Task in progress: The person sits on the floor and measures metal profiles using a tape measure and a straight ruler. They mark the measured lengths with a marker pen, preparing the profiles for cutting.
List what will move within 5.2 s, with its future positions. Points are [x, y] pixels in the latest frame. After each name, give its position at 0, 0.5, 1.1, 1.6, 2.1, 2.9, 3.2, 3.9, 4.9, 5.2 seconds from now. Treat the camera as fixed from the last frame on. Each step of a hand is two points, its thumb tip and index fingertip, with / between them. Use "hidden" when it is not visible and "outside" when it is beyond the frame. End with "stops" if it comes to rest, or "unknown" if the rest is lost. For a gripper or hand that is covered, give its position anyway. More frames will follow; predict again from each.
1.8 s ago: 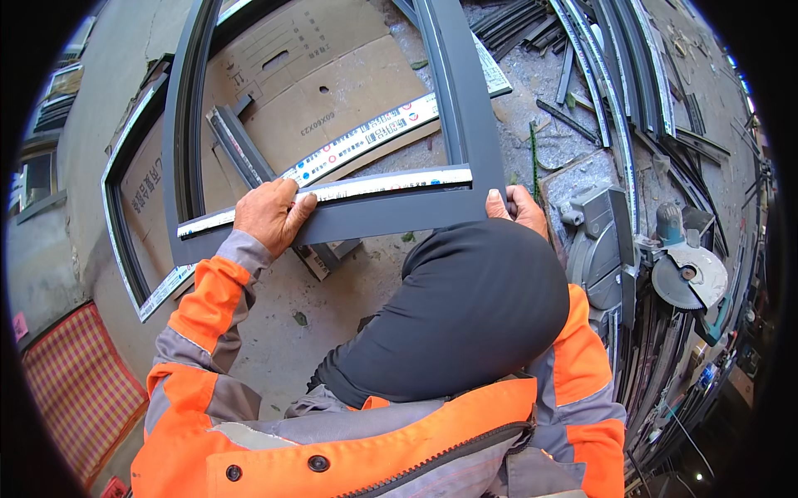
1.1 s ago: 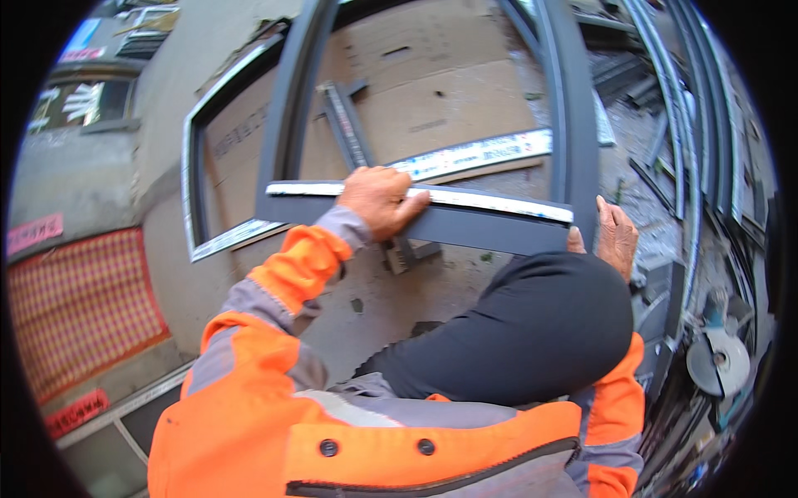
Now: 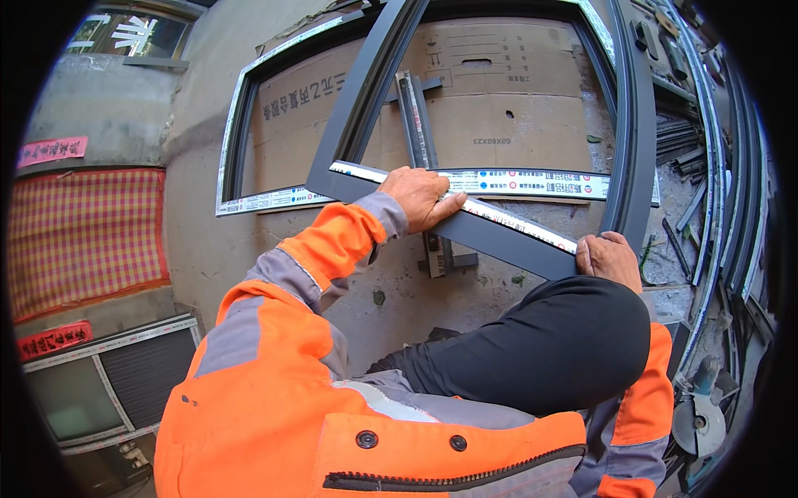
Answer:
grey aluminium window sash frame: [496, 100] [513, 117] [514, 121] [519, 124] [509, 111] [505, 112] [537, 115] [536, 108] [519, 119] [517, 118]
thin dark grey metal profile strip: [456, 202] [473, 209] [471, 212] [474, 213] [464, 206] [465, 208] [492, 210] [492, 210] [478, 210] [476, 208]
white printed protective film strip: [456, 200] [474, 208] [471, 211] [475, 212] [464, 204] [465, 207] [492, 209] [492, 209] [479, 209] [476, 207]
left hand: [463, 199]/[430, 199] [443, 246]/[441, 188] [432, 230]/[437, 187] [431, 223]/[439, 186] [438, 224]/[443, 188] [384, 204]/[380, 175] [395, 197]/[391, 169] [393, 198]/[387, 170] [468, 234]/[465, 191] [463, 235]/[466, 192]
right hand: [581, 242]/[589, 255] [579, 248]/[581, 254] [572, 253]/[581, 250] [573, 256]/[588, 259] [569, 296]/[597, 259] [568, 293]/[597, 254] [577, 289]/[606, 242] [575, 286]/[594, 244] stops

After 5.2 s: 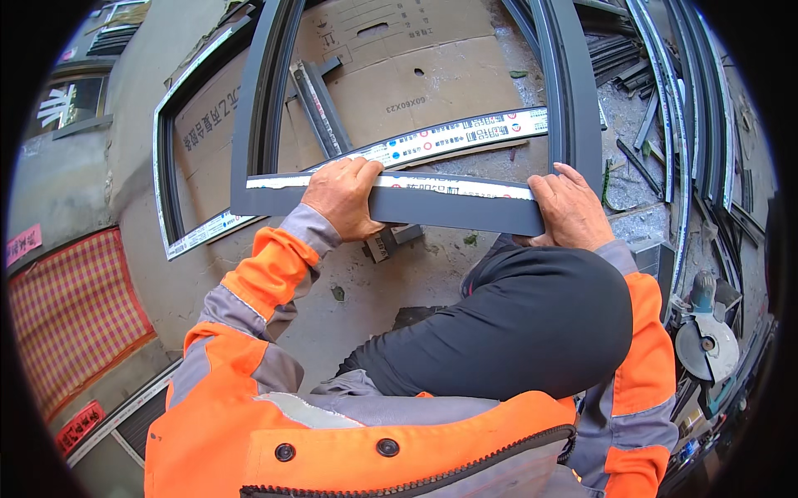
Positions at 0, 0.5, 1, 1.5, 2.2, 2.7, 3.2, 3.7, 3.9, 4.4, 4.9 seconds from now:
grey aluminium window sash frame: [415, 75] [420, 71] [417, 70] [438, 29] stops
thin dark grey metal profile strip: [394, 183] [397, 180] [395, 177] [423, 50] [665, 92] [717, 160] [739, 227] [736, 233] [744, 255] [737, 321] [733, 301]
white printed protective film strip: [394, 182] [397, 179] [395, 176] [424, 43] [669, 92] [720, 164] [740, 231] hidden hidden hidden hidden
left hand: [391, 214]/[380, 168] [406, 172]/[381, 178] [409, 173]/[374, 177] [443, 92]/[417, 74] [640, 71]/[656, 107] [691, 99]/[696, 143] [730, 174]/[711, 207] [755, 231]/[726, 245] [757, 266]/[726, 263] [735, 327]/[716, 301] [742, 309]/[715, 302]
right hand: [525, 233]/[536, 188] [511, 201]/[542, 199] [505, 189]/[531, 190] [555, 143]/[560, 149] [658, 278]/[684, 247] [650, 340]/[675, 338] [650, 368]/[669, 375] [640, 391]/[656, 393] [631, 394]/[643, 388] [616, 390]/[622, 379] [625, 384]/[627, 374]

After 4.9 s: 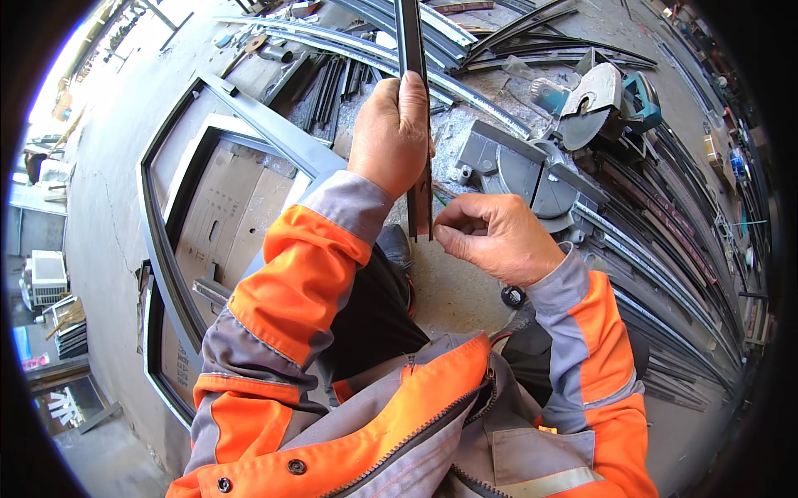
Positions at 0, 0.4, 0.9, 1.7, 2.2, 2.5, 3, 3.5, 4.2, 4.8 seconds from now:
thin dark grey metal profile strip: [414, 90] [422, 96] [437, 98] [421, 98] [414, 99] [422, 101] [426, 108] [434, 111] [473, 99] [389, 78]
white printed protective film strip: hidden hidden hidden [434, 95] [423, 97] [431, 99] [433, 106] [440, 111] [602, 95] [769, 266]
left hand: [417, 77]/[421, 110] [426, 78]/[428, 112] [442, 89]/[427, 114] [412, 73]/[440, 109] [402, 71]/[433, 106] [410, 76]/[442, 112] [412, 81]/[453, 115] [421, 88]/[447, 133] [438, 117]/[439, 167] [367, 94]/[388, 136]
right hand: [439, 236]/[438, 231] [432, 235]/[431, 228] [432, 237]/[423, 231] [419, 245]/[433, 238] [423, 235]/[436, 233] [424, 241]/[436, 242] [422, 246]/[438, 249] [434, 250]/[448, 249] [702, 150]/[707, 157] unknown

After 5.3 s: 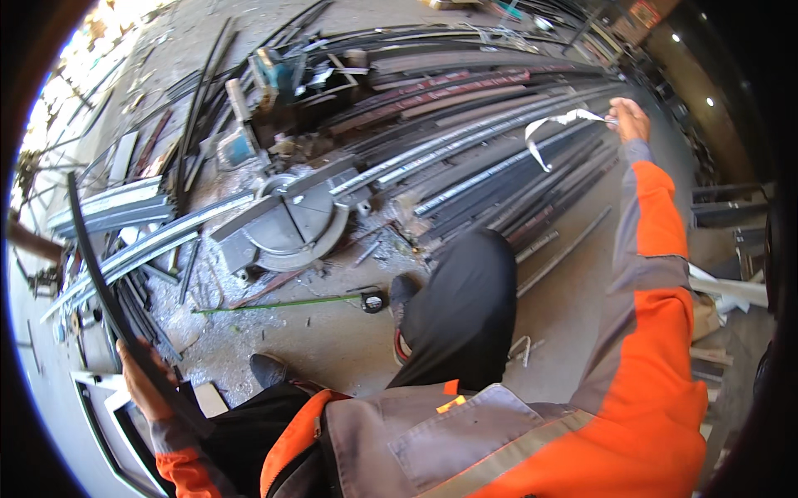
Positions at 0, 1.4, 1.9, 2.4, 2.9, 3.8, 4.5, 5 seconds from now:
thin dark grey metal profile strip: [115, 317] [101, 312] [112, 327] [75, 370] [109, 402] [221, 472] [223, 477] [209, 464]
white printed protective film strip: [557, 122] [569, 328] hidden hidden hidden hidden hidden hidden
left hand: [116, 341]/[142, 339] [109, 334]/[123, 331] [100, 340]/[133, 322] [95, 389]/[118, 356] [115, 405]/[116, 414] [213, 460]/[219, 471] [215, 468]/[227, 481] [217, 475]/[230, 489]
right hand: [616, 100]/[611, 99] [627, 314]/[627, 320] [423, 199]/[413, 184] [157, 389]/[155, 372] [171, 373]/[176, 356] [186, 386]/[174, 385] [186, 405]/[177, 401] [192, 429]/[178, 425]

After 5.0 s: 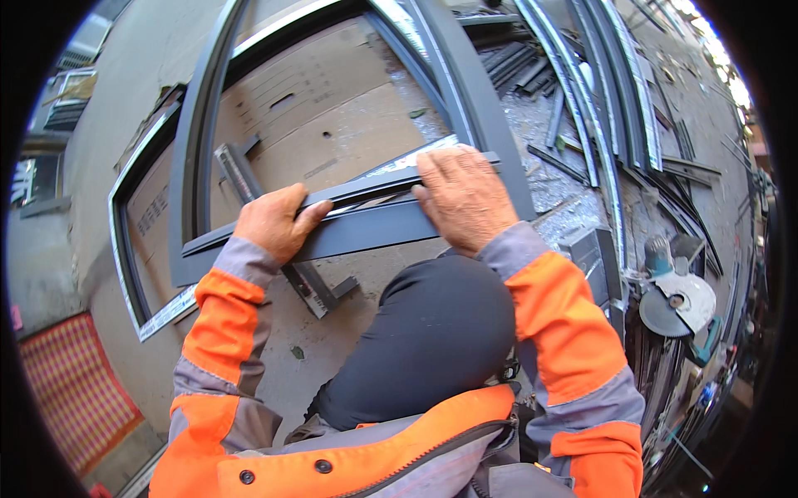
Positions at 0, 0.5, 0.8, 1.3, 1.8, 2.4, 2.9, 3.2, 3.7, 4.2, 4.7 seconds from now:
thin dark grey metal profile strip: [349, 197] [354, 192] [353, 189] [347, 186] [343, 178] [348, 200] [323, 204] [314, 210] [320, 212] [325, 214] [330, 218]
left hand: [325, 203]/[293, 212] [325, 200]/[291, 214] [322, 197]/[289, 214] [322, 190]/[289, 206] [321, 183]/[289, 201] [320, 195]/[296, 218] [343, 257]/[307, 208] [347, 253]/[312, 211] [349, 251]/[317, 208] [351, 253]/[319, 207] [350, 254]/[322, 213]
right hand: [422, 188]/[425, 158] [400, 183]/[416, 173] [393, 180]/[417, 176] [388, 172]/[412, 169] [385, 161]/[410, 157] [398, 181]/[418, 182] [423, 185]/[440, 190] [423, 221]/[440, 178] [420, 239]/[440, 181] [426, 182]/[441, 193] [436, 199]/[444, 197]

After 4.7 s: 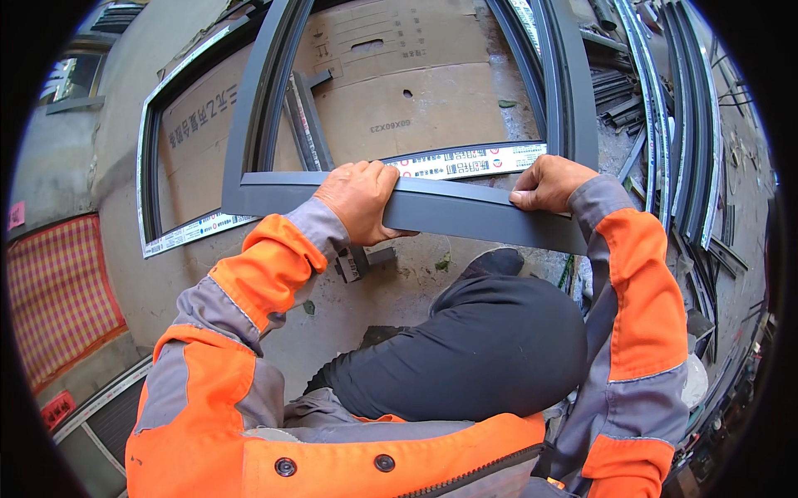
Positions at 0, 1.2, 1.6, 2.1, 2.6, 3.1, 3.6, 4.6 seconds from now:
grey aluminium window sash frame: [409, 75] [405, 71] [428, 74] [435, 34] [423, 80] [419, 69] [441, 36] [469, 37]
thin dark grey metal profile strip: [397, 184] [394, 187] [408, 182] [406, 195] [431, 224] [426, 187] [501, 174] [582, 280]
tape measure with green blade: [594, 238] [594, 238] [594, 238] [594, 238] [594, 238] [594, 238] [517, 382] [506, 363]
left hand: [407, 228]/[389, 177] [408, 223]/[388, 180] [401, 218]/[384, 175] [398, 231]/[376, 190] [424, 269]/[402, 230] [397, 232]/[396, 197] [471, 147]/[475, 136] [653, 247]/[639, 224]
right hand: [513, 201]/[519, 200] [502, 239]/[529, 183] [538, 279]/[566, 264] [565, 246]/[544, 247] [587, 255]/[567, 251] [511, 306]/[503, 305] [498, 367]/[502, 369] [484, 342]/[496, 337]

